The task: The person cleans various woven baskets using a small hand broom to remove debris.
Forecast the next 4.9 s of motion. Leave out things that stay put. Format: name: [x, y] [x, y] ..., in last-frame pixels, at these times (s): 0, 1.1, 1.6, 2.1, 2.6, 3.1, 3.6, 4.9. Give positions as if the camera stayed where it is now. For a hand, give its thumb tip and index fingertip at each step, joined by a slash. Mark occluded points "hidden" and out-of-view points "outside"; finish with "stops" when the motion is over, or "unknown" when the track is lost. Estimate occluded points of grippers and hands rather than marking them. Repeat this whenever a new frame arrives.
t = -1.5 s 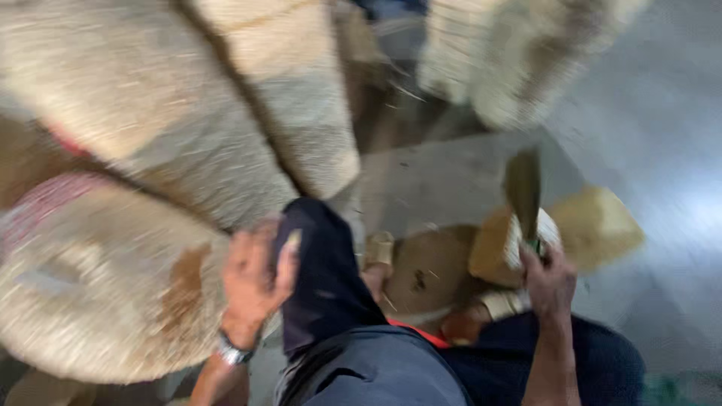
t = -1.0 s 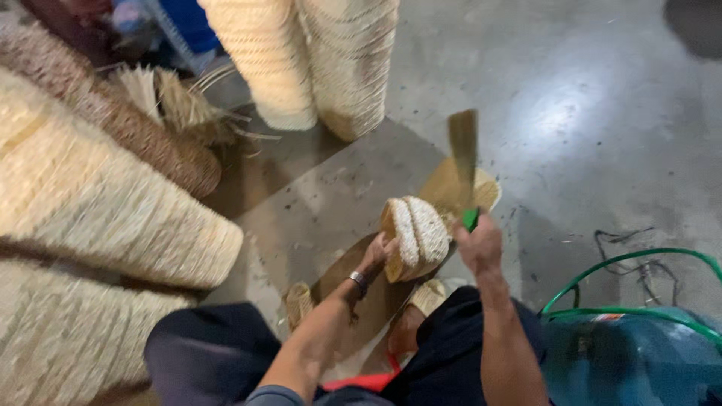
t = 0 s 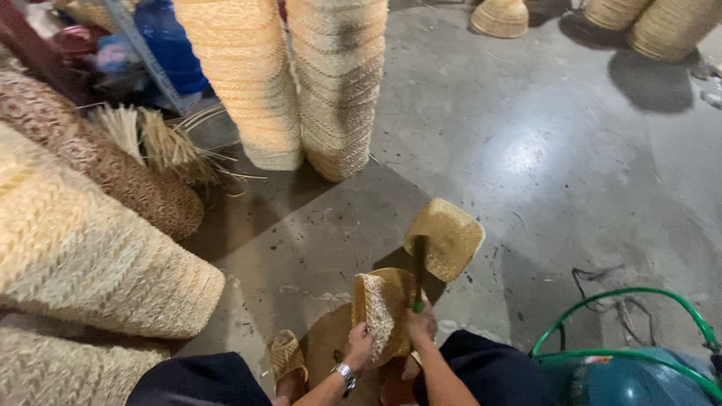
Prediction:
small straw hand broom with green handle: [420, 268] [398, 254] [418, 252] [350, 276] [361, 274] [377, 253] [397, 249] [325, 299]
woven basket with white loop: [378, 314] [360, 335] [374, 325] [347, 322] [351, 304] [333, 292] [334, 299] [302, 268]
left hand: [380, 324]/[375, 328] [329, 331]/[315, 316] [336, 349]/[344, 337] [295, 298]/[301, 280] [304, 306]/[300, 275] [291, 308]/[280, 279] [293, 314]/[285, 290] [278, 276]/[286, 272]
right hand: [406, 304]/[421, 296] [409, 312]/[419, 302] [424, 314]/[438, 306] [412, 313]/[392, 288] [396, 311]/[385, 290] [411, 295]/[410, 286] [395, 304]/[411, 297] [376, 344]/[365, 322]

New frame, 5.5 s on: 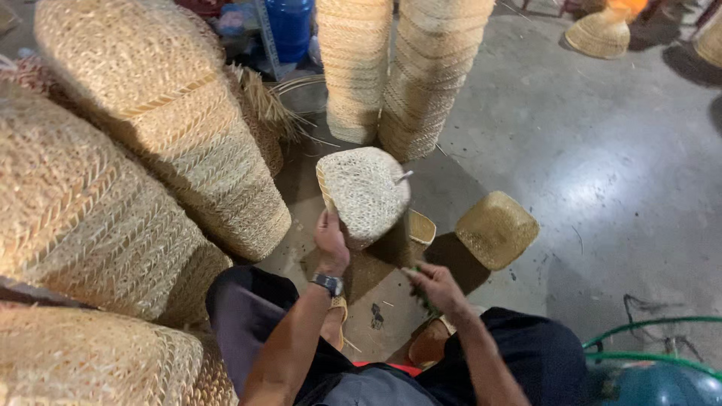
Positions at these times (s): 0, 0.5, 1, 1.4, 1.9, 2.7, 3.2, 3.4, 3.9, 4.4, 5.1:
small straw hand broom with green handle: [397, 250] [478, 240] [440, 240] [421, 240] [415, 247] [411, 264] [412, 260] [407, 260] [418, 254] [419, 262] [416, 271]
woven basket with white loop: [363, 195] [360, 193] [301, 141] [118, 129] outside outside outside outside outside stops
left hand: [331, 207]/[336, 202] [321, 200]/[328, 197] [237, 161]/[248, 159] outside outside outside outside outside outside [249, 384]/[256, 379] [224, 367]/[221, 362]
right hand: [415, 271]/[409, 259] [464, 267]/[461, 274] [437, 256]/[439, 260] [423, 262]/[429, 255] [428, 274]/[437, 260] [427, 287]/[432, 275] [432, 285]/[436, 270] [426, 286]/[433, 266] [435, 281]/[441, 267] [424, 282]/[429, 276] [420, 288]/[423, 272]

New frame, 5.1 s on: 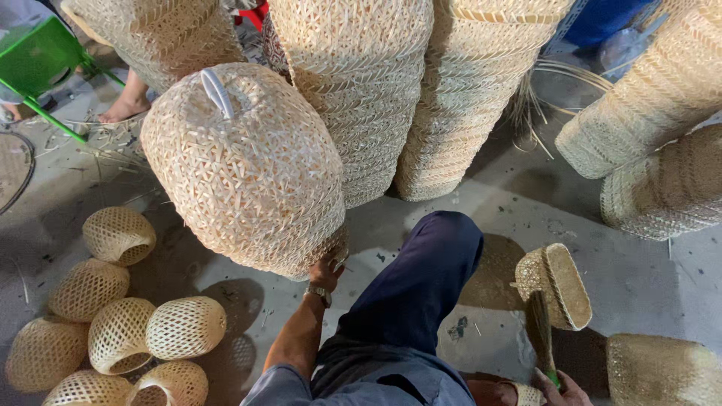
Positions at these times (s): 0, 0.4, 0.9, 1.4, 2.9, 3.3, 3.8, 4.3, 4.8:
small straw hand broom with green handle: [540, 334] [536, 330] [676, 340] [721, 341] [635, 343] [664, 292] [663, 310] [689, 300] [714, 344]
pale woven basket with loop: [554, 286] [554, 286] [554, 286] [555, 286] [618, 251] [571, 241] [590, 241] [598, 268] [597, 292]
left hand: [332, 248]/[331, 242] [318, 239]/[323, 233] [374, 219]/[375, 201] [532, 287]/[549, 277] [576, 206]/[574, 219] [548, 221]/[542, 232] [569, 235]/[561, 239] [551, 310]/[546, 304] [543, 333]/[546, 328]
right hand: [532, 351]/[543, 341] [534, 363]/[547, 359] [638, 382]/[653, 384] [680, 378]/[713, 385] [620, 379]/[626, 362] [626, 369]/[617, 352] [622, 388]/[616, 376] [642, 344]/[659, 330] [638, 361]/[658, 383]

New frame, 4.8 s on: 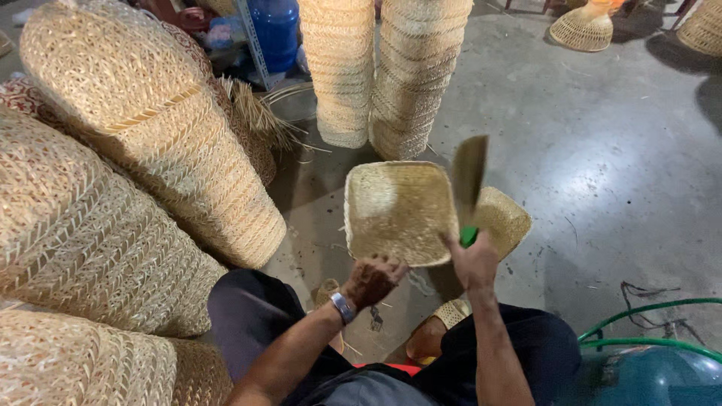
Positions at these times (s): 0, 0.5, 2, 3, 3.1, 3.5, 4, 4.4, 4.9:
small straw hand broom with green handle: [469, 186] [445, 199] [387, 272] [473, 248] [486, 249] [498, 218] [472, 203] [438, 196] [432, 205]
pale woven basket with loop: [400, 214] [400, 276] [389, 226] [411, 277] [415, 274] [394, 247] [397, 280] [383, 242] [362, 228]
left hand: [399, 270]/[400, 264] [375, 244]/[369, 219] [350, 242]/[341, 213] [382, 290]/[367, 261] [393, 312]/[381, 272] [364, 255]/[364, 257] [366, 260]/[366, 268] [379, 266]/[365, 248] [383, 273]/[386, 250]
right hand: [453, 233]/[473, 233] [453, 254]/[467, 249] [413, 271]/[409, 268] [467, 278]/[466, 280] [473, 274]/[469, 279] [487, 262]/[489, 265] [478, 248]/[483, 258] [448, 233]/[462, 235] [445, 242]/[455, 230]

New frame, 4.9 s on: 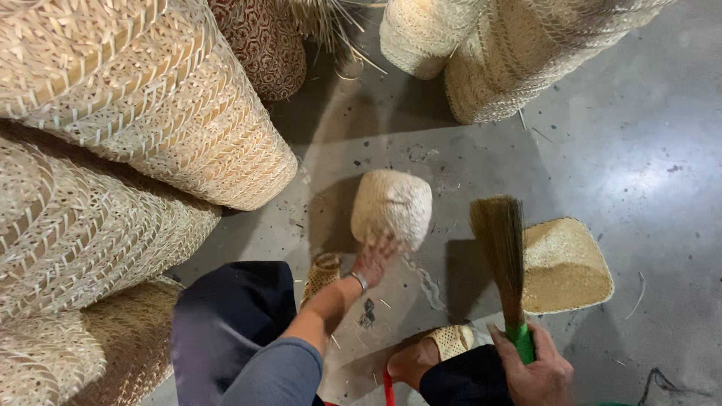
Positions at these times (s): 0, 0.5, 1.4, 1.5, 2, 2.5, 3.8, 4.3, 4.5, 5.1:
small straw hand broom with green handle: [503, 265] [498, 269] outside outside outside outside [640, 281] [518, 285] [526, 320] [548, 294]
pale woven basket with loop: [391, 210] [370, 170] [365, 153] stops
square tan woven basket: [564, 266] [564, 266] [564, 266] [543, 261] [539, 259] [539, 261] [472, 257] [430, 252] [439, 250] [435, 229]
left hand: [393, 268]/[408, 246] [375, 216]/[375, 185] [507, 291]/[509, 261] [528, 303]/[527, 272] [527, 345]/[534, 323] [506, 331]/[510, 313] [445, 257]/[449, 251] [424, 219]/[414, 219] [400, 226]/[392, 221] [362, 209]/[363, 230]
right hand: [496, 335]/[518, 321] [495, 338]/[516, 329] [643, 377]/[649, 363] [646, 382]/[648, 364] [646, 387]/[644, 366] [649, 391]/[644, 369] [593, 359]/[590, 346] [528, 376]/[553, 354] [523, 374]/[537, 343] [517, 371]/[523, 356]

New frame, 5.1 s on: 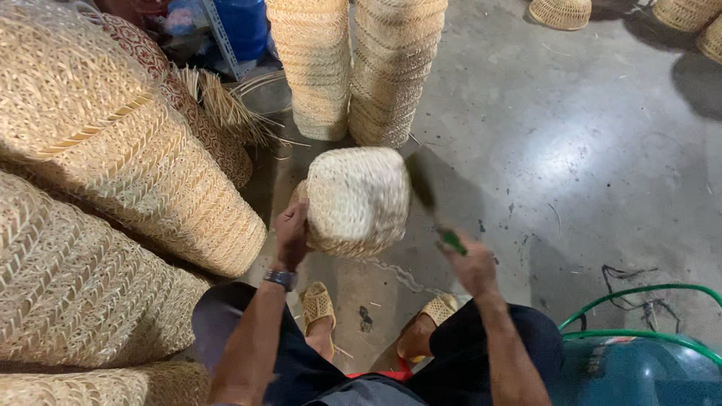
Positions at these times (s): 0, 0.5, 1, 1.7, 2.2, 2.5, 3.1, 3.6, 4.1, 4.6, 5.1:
small straw hand broom with green handle: [426, 194] [423, 175] [353, 235] [450, 226] [441, 197] [372, 200] [457, 198] [429, 206] [366, 267] [367, 276] [456, 182]
square tan woven basket: [357, 201] [361, 200] [333, 191] [365, 225] [347, 214] [385, 227] [397, 244] [390, 280] [381, 231] [370, 221] [360, 242]
left hand: [302, 202]/[311, 218] [326, 218]/[332, 217] [324, 219]/[334, 227] [328, 226]/[334, 240] [355, 248]/[349, 251] [383, 281]/[378, 279] [397, 295]/[389, 273] [351, 252]/[355, 246] [331, 243]/[324, 216] [330, 237]/[325, 209] [325, 252]/[321, 230]
right hand: [440, 249]/[440, 241] [440, 239]/[433, 229] [392, 297]/[385, 280] [443, 272]/[442, 265] [461, 262]/[465, 242] [398, 248]/[395, 231] [444, 250]/[458, 253] [438, 259]/[450, 247] [390, 285]/[389, 271] [395, 296]/[391, 282] [444, 238]/[454, 235]

